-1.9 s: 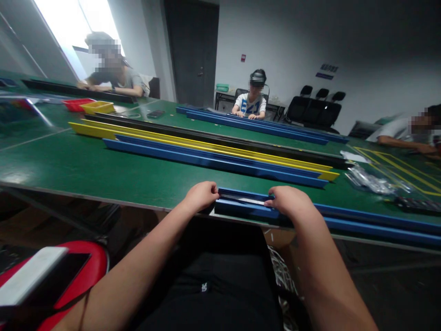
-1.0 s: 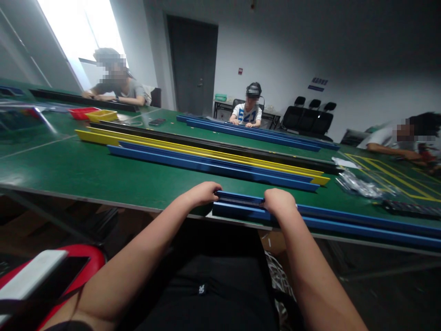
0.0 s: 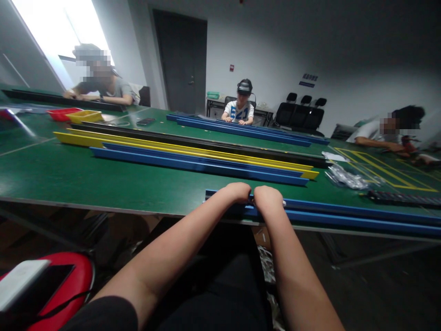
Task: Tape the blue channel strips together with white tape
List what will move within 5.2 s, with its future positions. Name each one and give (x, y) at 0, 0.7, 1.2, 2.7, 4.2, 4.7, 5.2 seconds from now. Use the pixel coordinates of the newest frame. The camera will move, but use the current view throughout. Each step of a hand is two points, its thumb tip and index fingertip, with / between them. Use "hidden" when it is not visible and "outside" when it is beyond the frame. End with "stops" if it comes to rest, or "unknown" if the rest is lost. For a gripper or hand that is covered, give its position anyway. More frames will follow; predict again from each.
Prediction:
long blue channel strip: (318, 215) (303, 214) (298, 213) (265, 208) (259, 209) (224, 205) (221, 204)
left hand: (249, 203)/(247, 200) (210, 199)/(210, 196) (204, 198)/(206, 195) (208, 201)/(204, 198) (242, 204)/(239, 202) (202, 199)/(201, 197) (192, 198)/(194, 196)
right hand: (257, 197)/(258, 198) (243, 196)/(242, 193) (256, 204)/(261, 200) (231, 199)/(234, 197) (247, 203)/(252, 204) (239, 199)/(240, 196) (243, 204)/(249, 201)

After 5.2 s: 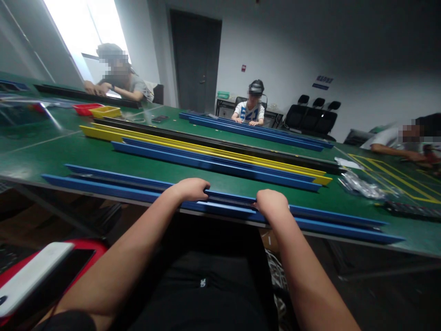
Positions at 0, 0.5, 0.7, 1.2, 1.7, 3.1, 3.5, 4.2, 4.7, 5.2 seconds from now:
long blue channel strip: (233, 204) (231, 205) (227, 205) (220, 202) (193, 197) (194, 198) (188, 197) (157, 190) (159, 191) (165, 195)
white tape roll: (289, 209) (288, 207) (288, 208) hidden hidden (297, 214) hidden hidden hidden hidden
left hand: (206, 196)/(206, 194) (238, 203)/(237, 200) (252, 206)/(249, 203) (250, 203)/(247, 203) (213, 198)/(214, 196) (253, 206)/(251, 204) (244, 204)/(241, 202) (206, 196)/(208, 192) (226, 200)/(224, 197) (253, 204)/(250, 202)
right hand: (255, 205)/(260, 203) (257, 203)/(260, 203) (259, 202)/(260, 203) (256, 203)/(260, 204) (256, 204)/(258, 196) (271, 205)/(269, 207) (258, 202)/(259, 201) (260, 206)/(262, 204) (262, 203)/(261, 203) (264, 200)/(261, 203)

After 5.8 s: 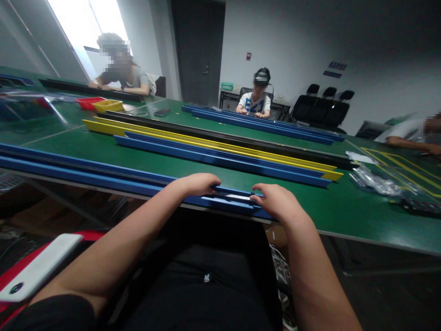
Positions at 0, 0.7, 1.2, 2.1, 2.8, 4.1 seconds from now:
long blue channel strip: (138, 182) (129, 183) (142, 184) (144, 183) (117, 179) (112, 179)
white tape roll: hidden (291, 203) (292, 205) hidden (259, 192) (262, 198)
left hand: (217, 193)/(215, 191) (220, 194)/(218, 191) (256, 202)/(250, 199) (242, 198)/(241, 196) (216, 193)/(215, 190) (232, 197)/(230, 193)
right hand: (253, 197)/(254, 190) (260, 199)/(262, 199) (263, 196)/(262, 200) (258, 196)/(259, 194) (246, 199)/(251, 199) (235, 198)/(234, 197)

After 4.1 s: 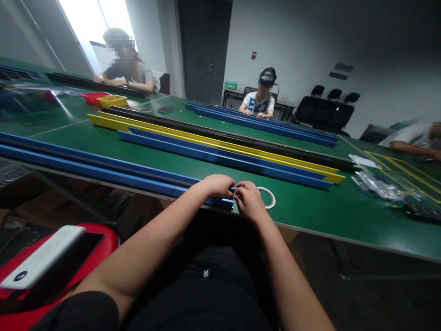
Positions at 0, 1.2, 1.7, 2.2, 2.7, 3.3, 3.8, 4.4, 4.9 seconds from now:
white tape roll: (263, 198) (253, 189) (247, 182) (240, 180) (242, 181) (238, 176) stops
right hand: (236, 197)/(235, 196) (252, 198)/(248, 187) (246, 188)/(244, 187) (235, 185)/(239, 188) (236, 182)/(240, 189) (239, 184)/(237, 182) (250, 185)/(243, 180) (247, 184)/(242, 182) (241, 183)/(241, 182)

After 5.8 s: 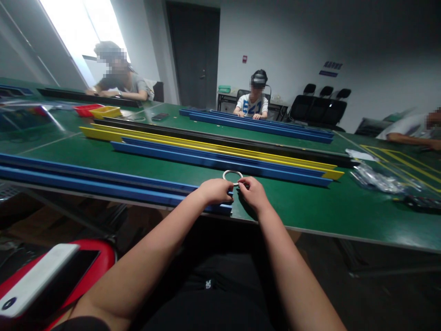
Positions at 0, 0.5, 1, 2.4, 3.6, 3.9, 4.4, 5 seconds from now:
long blue channel strip: (115, 186) (115, 185) (109, 185) (145, 185) (216, 196) (216, 197) (243, 203) (252, 204)
left hand: (233, 201)/(230, 195) (236, 177)/(232, 184) (234, 192)/(230, 189) (253, 211)/(253, 191) (213, 204)/(211, 182) (215, 203)/(209, 185) (237, 212)/(233, 191) (222, 209)/(217, 188)
right hand: (240, 184)/(238, 184) (235, 186)/(230, 186) (218, 208)/(224, 194) (257, 186)/(258, 194) (280, 192)/(279, 196) (278, 192)/(280, 200) (262, 192)/(262, 198) (259, 192)/(263, 199)

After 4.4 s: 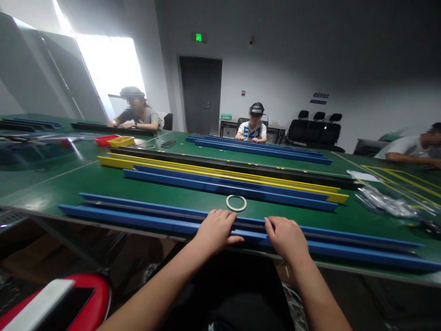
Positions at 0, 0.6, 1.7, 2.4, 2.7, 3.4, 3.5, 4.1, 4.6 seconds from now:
long blue channel strip: (248, 232) (258, 233) (239, 232) (282, 227) (320, 217) outside (421, 123) (234, 215) (250, 228)
left hand: (242, 242)/(238, 218) (227, 239)/(222, 215) (218, 238)/(220, 217) (250, 236)/(261, 211) (225, 231)/(230, 201) (301, 321)/(310, 259) (280, 283)/(292, 244) (196, 197)/(194, 191) (214, 213)/(209, 210)
right hand: (267, 220)/(268, 225) (264, 220)/(269, 227) (281, 242)/(264, 246) (315, 218)/(313, 218) (383, 200)/(384, 200) (385, 132)/outside (337, 161)/outside (261, 243)/(251, 209) (268, 244)/(259, 217)

